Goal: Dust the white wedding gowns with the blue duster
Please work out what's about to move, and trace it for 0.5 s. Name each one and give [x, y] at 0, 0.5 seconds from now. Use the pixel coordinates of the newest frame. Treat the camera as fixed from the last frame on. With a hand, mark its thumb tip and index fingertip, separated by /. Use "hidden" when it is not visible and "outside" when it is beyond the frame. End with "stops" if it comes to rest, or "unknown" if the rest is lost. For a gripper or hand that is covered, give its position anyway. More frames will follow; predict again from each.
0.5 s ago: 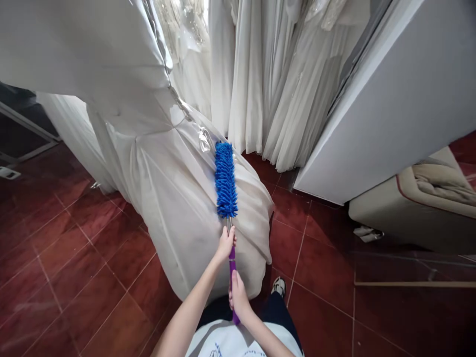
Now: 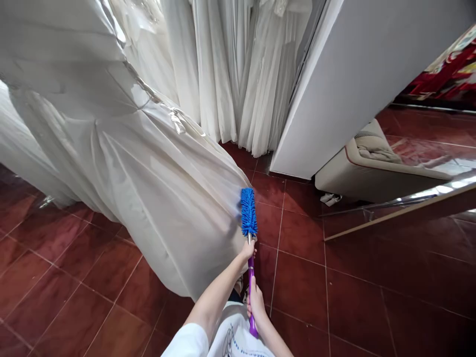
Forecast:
blue duster with purple handle: [249, 231] [175, 216]
left hand: [258, 236]/[255, 240] [192, 252]/[199, 246]
right hand: [253, 274]/[246, 288] [210, 302]/[208, 293]

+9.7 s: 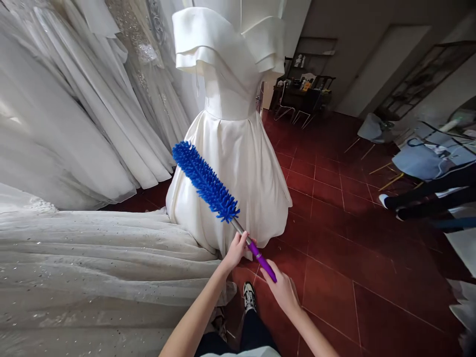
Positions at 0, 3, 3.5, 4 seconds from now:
blue duster with purple handle: [225, 207] [157, 236] [173, 264] [166, 278]
left hand: [247, 232]/[248, 236] [181, 260]/[187, 264] [194, 276]/[197, 279] [187, 309]/[191, 314]
right hand: [264, 270]/[264, 261] [197, 296]/[195, 293] [210, 304]/[211, 315] outside

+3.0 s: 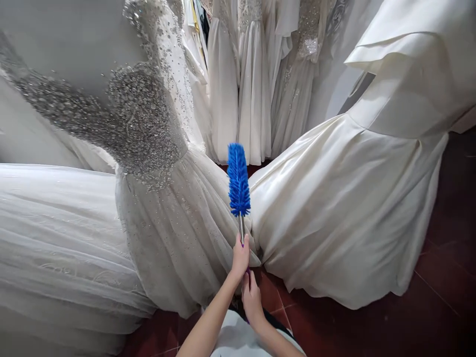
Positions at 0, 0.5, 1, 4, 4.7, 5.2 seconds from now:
blue duster with purple handle: [240, 206] [235, 233] [230, 238] hidden [115, 261] [76, 307]
left hand: [246, 236]/[247, 242] [243, 255]/[243, 259] [230, 272]/[230, 278] unknown
right hand: [243, 271]/[240, 267] [243, 287]/[239, 295] [213, 316]/[213, 305] unknown

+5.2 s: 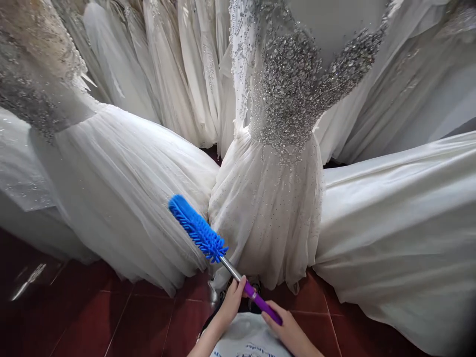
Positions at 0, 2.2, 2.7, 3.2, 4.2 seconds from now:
blue duster with purple handle: [215, 250] [193, 205] [162, 152] [192, 189] [177, 206]
left hand: [244, 274]/[247, 281] [192, 219]/[197, 229] [166, 180]/[175, 188] [188, 203]/[191, 211] [172, 217]/[170, 224]
right hand: [262, 309]/[259, 306] [184, 240]/[186, 247] [162, 204]/[170, 204] unknown

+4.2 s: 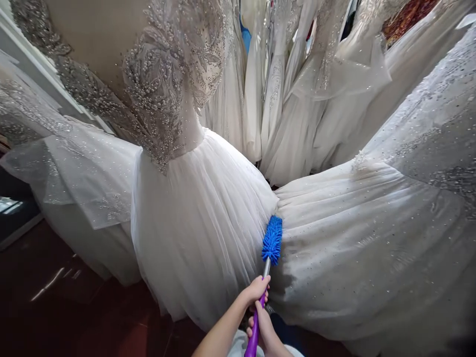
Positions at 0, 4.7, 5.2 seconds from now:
blue duster with purple handle: [270, 255] [185, 269] [184, 312]
left hand: [269, 272]/[268, 283] [148, 331]/[164, 328] [164, 342]/[161, 349]

